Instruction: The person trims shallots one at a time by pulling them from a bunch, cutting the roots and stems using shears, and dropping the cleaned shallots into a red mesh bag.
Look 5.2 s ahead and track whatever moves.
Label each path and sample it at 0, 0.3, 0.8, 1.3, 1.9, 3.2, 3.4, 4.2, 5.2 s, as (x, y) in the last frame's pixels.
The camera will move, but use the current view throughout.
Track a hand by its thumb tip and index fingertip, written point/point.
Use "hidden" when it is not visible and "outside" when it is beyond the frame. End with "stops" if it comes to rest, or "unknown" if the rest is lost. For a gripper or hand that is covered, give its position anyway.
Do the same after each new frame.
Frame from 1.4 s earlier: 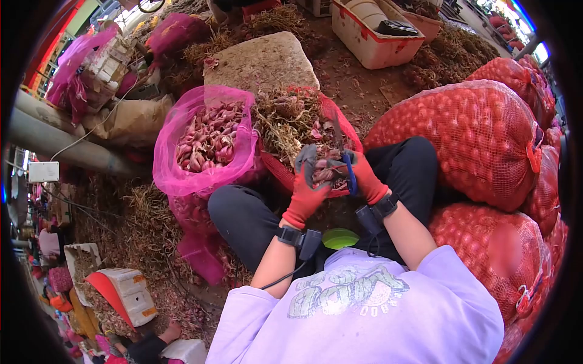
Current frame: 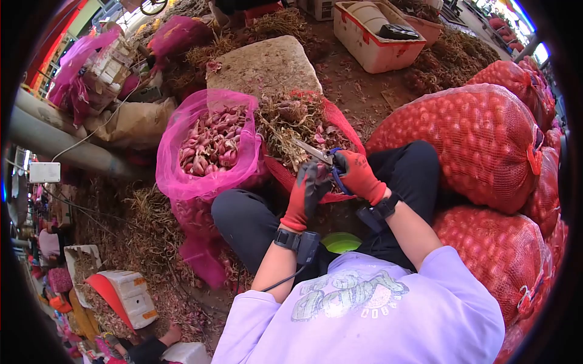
blue-handled shears: (329, 160) (350, 150) (356, 172) (357, 175) (352, 177) (350, 173) (350, 175) (350, 182) (353, 177)
small shallot cluster: (322, 172) (329, 173) (311, 165) (318, 168) (313, 161) stops
left hand: (323, 172)/(326, 165) (323, 171)/(332, 169) (294, 160)/(310, 161) (309, 165)/(317, 162) (308, 167)/(308, 153) (308, 166)/(309, 154) (311, 168)/(311, 156) (314, 168)/(311, 154) (319, 173)/(314, 157)
right hand: (331, 170)/(331, 160) (343, 164)/(338, 162) (360, 184)/(365, 169) (354, 188)/(356, 184) (356, 190)/(367, 182) (351, 187)/(362, 175) (352, 185)/(363, 180) (347, 194)/(351, 193) (353, 188)/(362, 184)

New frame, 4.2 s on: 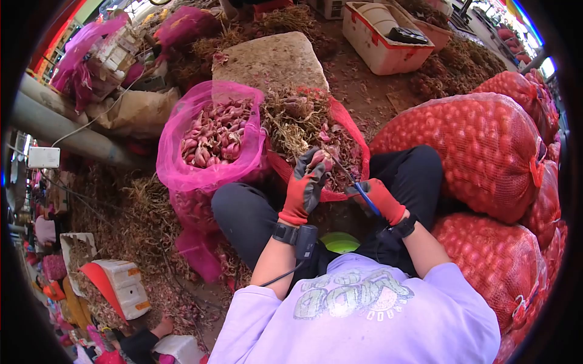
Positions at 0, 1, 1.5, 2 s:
blue-handled shears: (353, 182) (356, 177) (349, 154) (361, 153)
left hand: (318, 166)/(316, 152) (323, 171)/(320, 154) (312, 167)/(319, 163) (323, 170)/(326, 165)
right hand: (350, 193)/(354, 193) (357, 188)/(365, 185) (340, 169)/(328, 164) (349, 165)/(343, 167)

